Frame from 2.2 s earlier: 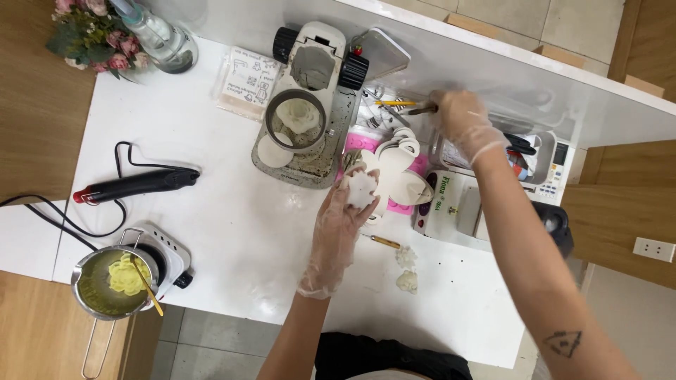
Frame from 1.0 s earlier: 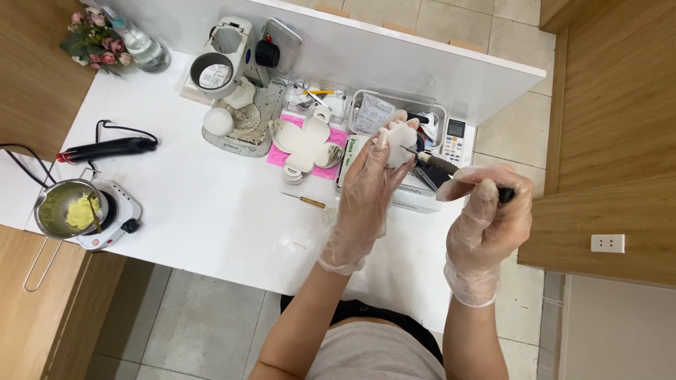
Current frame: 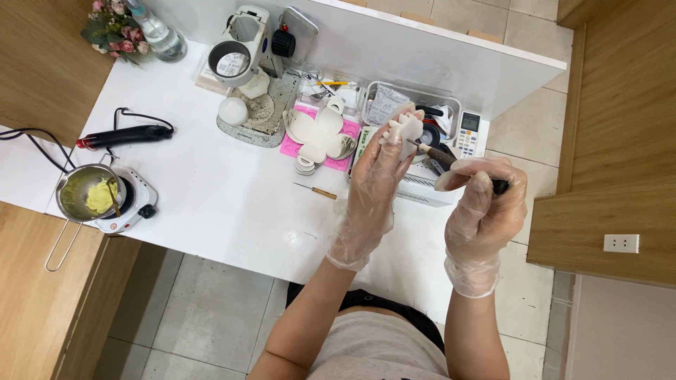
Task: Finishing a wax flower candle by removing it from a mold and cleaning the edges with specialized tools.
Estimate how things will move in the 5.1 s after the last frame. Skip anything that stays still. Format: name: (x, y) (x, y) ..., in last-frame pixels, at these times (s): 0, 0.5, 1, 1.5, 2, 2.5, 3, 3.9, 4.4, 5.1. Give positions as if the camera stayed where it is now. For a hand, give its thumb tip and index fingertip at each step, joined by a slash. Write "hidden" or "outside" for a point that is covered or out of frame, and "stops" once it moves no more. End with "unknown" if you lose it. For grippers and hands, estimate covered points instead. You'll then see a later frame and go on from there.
white wax flower candle: (407, 133) (391, 128) (373, 127) (365, 127) (361, 131) (362, 132) (375, 131) (414, 165) (410, 161) (406, 161)
dark-handled pointed carving tool: (449, 161) (438, 157) (420, 168) (412, 171) (406, 174) (404, 172) (412, 176) (444, 196) (452, 190) (445, 191)
left hand: (388, 134)/(405, 112) (380, 135)/(393, 109) (378, 140)/(378, 108) (364, 142)/(367, 109) (358, 140)/(364, 106) (361, 140)/(365, 107) (362, 141)/(378, 114) (386, 153)/(423, 126) (389, 145)/(423, 119) (388, 147)/(420, 126)
right hand: (481, 178)/(470, 175) (456, 165)/(456, 162) (416, 175)/(427, 161) (407, 178)/(419, 169) (402, 179)/(414, 175) (402, 177)/(414, 180) (406, 179)/(417, 178) (421, 192)/(444, 196) (435, 187)/(456, 182) (430, 185)/(448, 184)

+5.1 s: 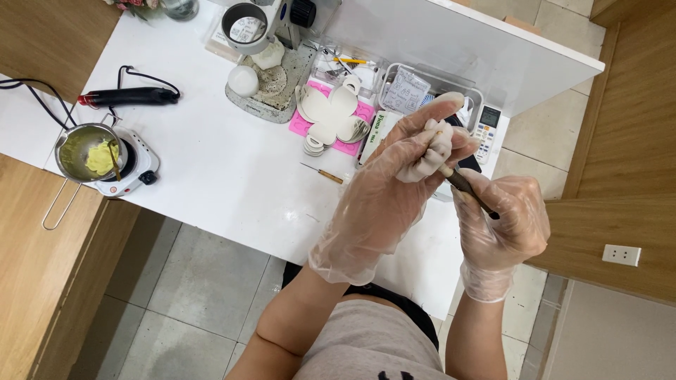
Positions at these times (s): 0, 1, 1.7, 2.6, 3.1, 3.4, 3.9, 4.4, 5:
white wax flower candle: (429, 151) (470, 195) (467, 180) (397, 136) (379, 135) (380, 138) (375, 136) (368, 136) (246, 127)
dark-handled pointed carving tool: (465, 187) hidden hidden (441, 178) (422, 171) (419, 173) (411, 170) (396, 169) (380, 151)
left hand: (412, 134)/(449, 114) (465, 199)/(480, 175) (479, 205)/(475, 133) (416, 133)/(411, 92) (358, 110)/(401, 91) (374, 118)/(401, 94) (360, 118)/(393, 97) (351, 121)/(374, 94) (231, 110)/(255, 98)
right hand: (448, 179)/(468, 179) (459, 196)/(462, 198) (478, 197)/(459, 184) (424, 173)/(445, 159) (418, 175)/(433, 156) (417, 174)/(429, 169) (403, 170)/(415, 166) (382, 165)/(394, 154) (381, 152)/(389, 157)

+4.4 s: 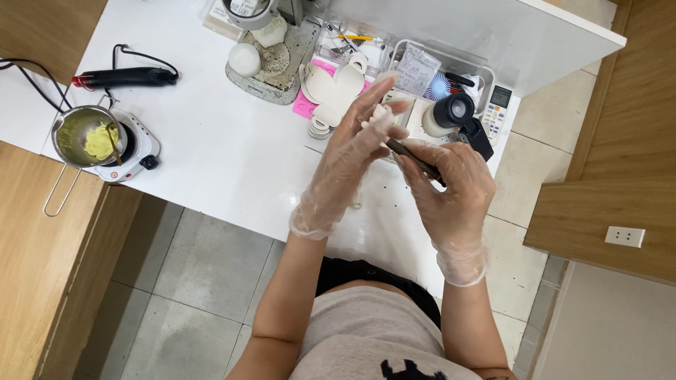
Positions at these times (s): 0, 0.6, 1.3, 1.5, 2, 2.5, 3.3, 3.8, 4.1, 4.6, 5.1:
white wax flower candle: (382, 122) (245, 109) (266, 105) (256, 87) (254, 78) (266, 73) (275, 83) (278, 87) (275, 85) (275, 86) (275, 97)
dark-handled pointed carving tool: (412, 158) (388, 133) (349, 134) (347, 127) (341, 92) (293, 67) (268, 60) (273, 59) (273, 59) (270, 60) (355, 50)
left hand: (366, 107)/(389, 74) (228, 90)/(254, 75) (272, 117)/(270, 79) (268, 111)/(255, 56) (266, 101)/(251, 48) (276, 95)/(264, 43) (284, 109)/(268, 51) (286, 113)/(277, 55) (286, 109)/(277, 54) (284, 107)/(278, 59) (258, 89)/(286, 94)
right hand: (397, 153)/(411, 142) (391, 135)/(398, 139) (350, 134)/(356, 144) (349, 129)/(356, 139) (349, 103)/(353, 98) (318, 77)/(333, 93) (282, 73)/(306, 87) (285, 72)/(296, 79) (288, 73)/(305, 80) (282, 71)/(297, 81) (363, 60)/(367, 56)

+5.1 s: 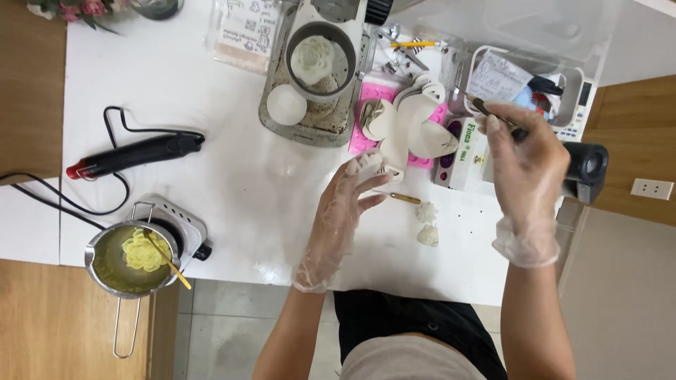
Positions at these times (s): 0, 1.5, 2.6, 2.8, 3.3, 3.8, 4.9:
white wax flower candle: (369, 169) (395, 189) (427, 244) (452, 250) (471, 238) (558, 268) (581, 284)
dark-handled pointed carving tool: (491, 114) (414, 48) stops
short white candle wick: hidden hidden hidden hidden (441, 210) (527, 223) (542, 242)
left hand: (355, 170)/(372, 153) (410, 213)/(398, 159) (401, 255)/(417, 223) (431, 261)/(446, 219) (452, 251)/(463, 210) (543, 283)/(555, 231) (576, 305)/(576, 244)
right hand: (495, 120)/(496, 111) (455, 139)/(450, 126) (378, 222)/(372, 208) (381, 222)/(377, 214) (480, 228)/(471, 221) (596, 292)/(616, 288) (604, 307)/outside

